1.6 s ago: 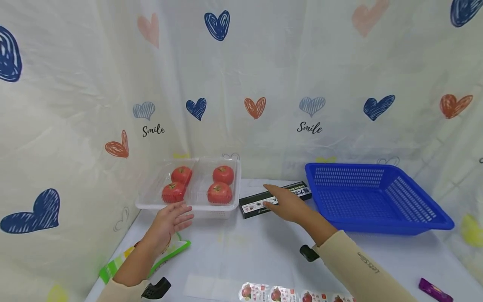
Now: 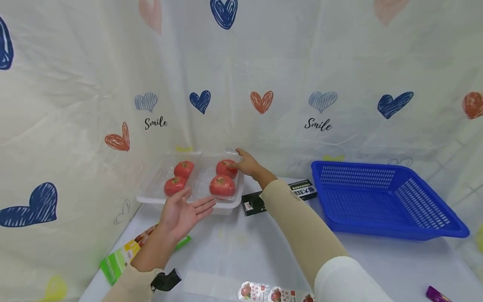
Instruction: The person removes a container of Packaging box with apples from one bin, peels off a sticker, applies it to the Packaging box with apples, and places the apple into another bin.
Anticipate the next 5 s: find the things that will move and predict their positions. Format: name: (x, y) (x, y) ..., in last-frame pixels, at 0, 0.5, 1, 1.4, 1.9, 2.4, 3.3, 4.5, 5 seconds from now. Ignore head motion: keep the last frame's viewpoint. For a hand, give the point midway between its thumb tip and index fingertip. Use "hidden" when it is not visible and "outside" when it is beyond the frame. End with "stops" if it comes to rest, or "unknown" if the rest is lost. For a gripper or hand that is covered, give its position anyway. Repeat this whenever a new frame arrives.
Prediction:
clear plastic box with two apples: (220, 176) (221, 172) (235, 174) (242, 178) (254, 189) (265, 200) (282, 217) (286, 239) (284, 240)
left hand: (196, 188) (196, 183) (208, 185) (212, 183) (221, 182) (233, 185) (251, 199) (256, 222) (255, 223)
right hand: (238, 157) (243, 149) (262, 151) (278, 155) (292, 169) (304, 187) (325, 220) (328, 250) (325, 249)

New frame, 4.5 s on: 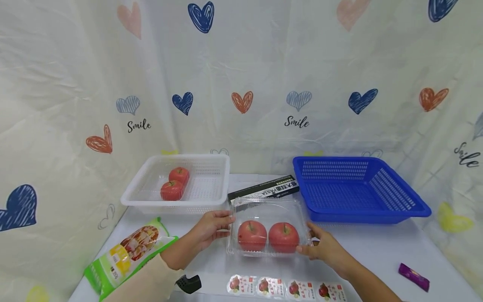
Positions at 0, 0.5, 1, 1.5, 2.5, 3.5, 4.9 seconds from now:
sticker backing strip: (258, 286) (258, 286) (258, 286) (258, 286) (258, 285) (255, 295) (255, 289)
fruit label sticker: (241, 284) (241, 284) (241, 284) (241, 284) (241, 284) (241, 284) (261, 289)
left hand: (240, 216) (239, 217) (239, 219) (238, 221) (230, 282) (245, 294) (253, 278)
right hand: (309, 237) (306, 237) (306, 237) (309, 241) (322, 285) (292, 294) (260, 290)

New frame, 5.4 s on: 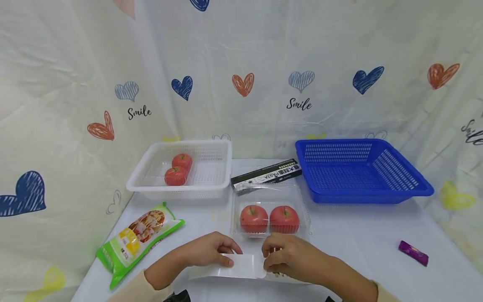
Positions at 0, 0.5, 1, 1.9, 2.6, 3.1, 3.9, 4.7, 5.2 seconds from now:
fruit label sticker: (275, 263) (284, 279) (278, 254) (276, 208) (272, 204) stops
left hand: (243, 262) (237, 268) (245, 257) (243, 215) stops
right hand: (273, 272) (289, 268) (288, 244) (277, 200) (271, 200) (271, 202) (272, 204) (268, 200) (272, 191)

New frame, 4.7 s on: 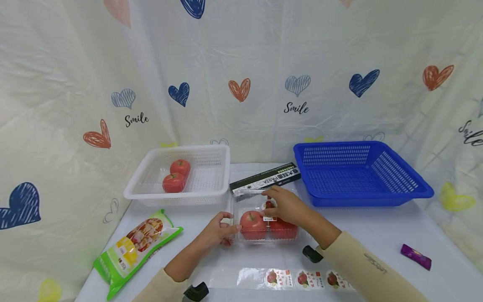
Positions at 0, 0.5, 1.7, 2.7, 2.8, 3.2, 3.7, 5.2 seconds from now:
clear plastic box with two apples: (268, 220) (268, 220) (268, 220) (269, 219) (269, 219) (270, 224) (272, 228) (279, 229)
fruit label sticker: (269, 211) (270, 212) (270, 215) (272, 221) stops
left hand: (243, 222) (243, 222) (244, 222) (241, 198) (241, 198) (241, 204) (238, 211) (258, 231)
right hand: (268, 205) (271, 196) (277, 209) (306, 261) (304, 260) (305, 254) (310, 245) (303, 216)

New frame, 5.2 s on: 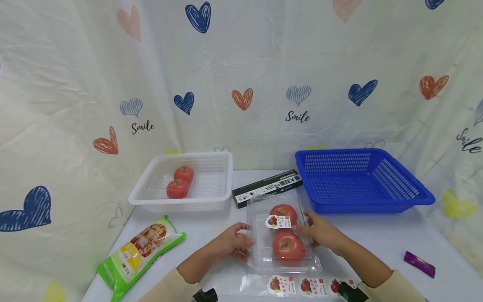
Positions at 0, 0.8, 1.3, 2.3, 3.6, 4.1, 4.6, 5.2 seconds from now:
clear plastic box with two apples: (281, 234) (292, 221) (305, 197) (363, 165) hidden hidden (377, 176) (378, 175)
left hand: (260, 236) (269, 229) (274, 211) (319, 196) (321, 196) (321, 196) (311, 196) (262, 184)
right hand: (305, 221) (314, 204) (326, 176) (384, 140) unknown

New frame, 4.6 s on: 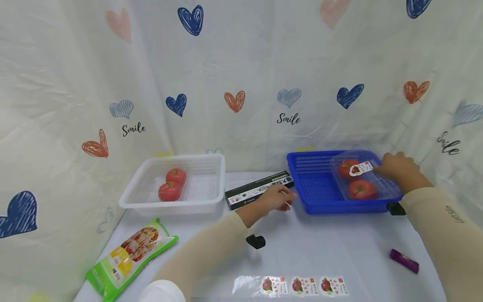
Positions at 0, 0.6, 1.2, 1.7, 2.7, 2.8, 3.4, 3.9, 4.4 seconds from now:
clear plastic box with two apples: (167, 183) (167, 183) (167, 183) (167, 183) (171, 183) (172, 182) (179, 177) (188, 172) (195, 176)
left hand: (302, 196) (254, 185) (193, 169) (159, 171) (165, 165) (166, 164) (170, 160) (174, 155) (173, 153)
right hand: (388, 167) (324, 164) (267, 180) (219, 185) (190, 189) (191, 189) (199, 183) (216, 169) (224, 173)

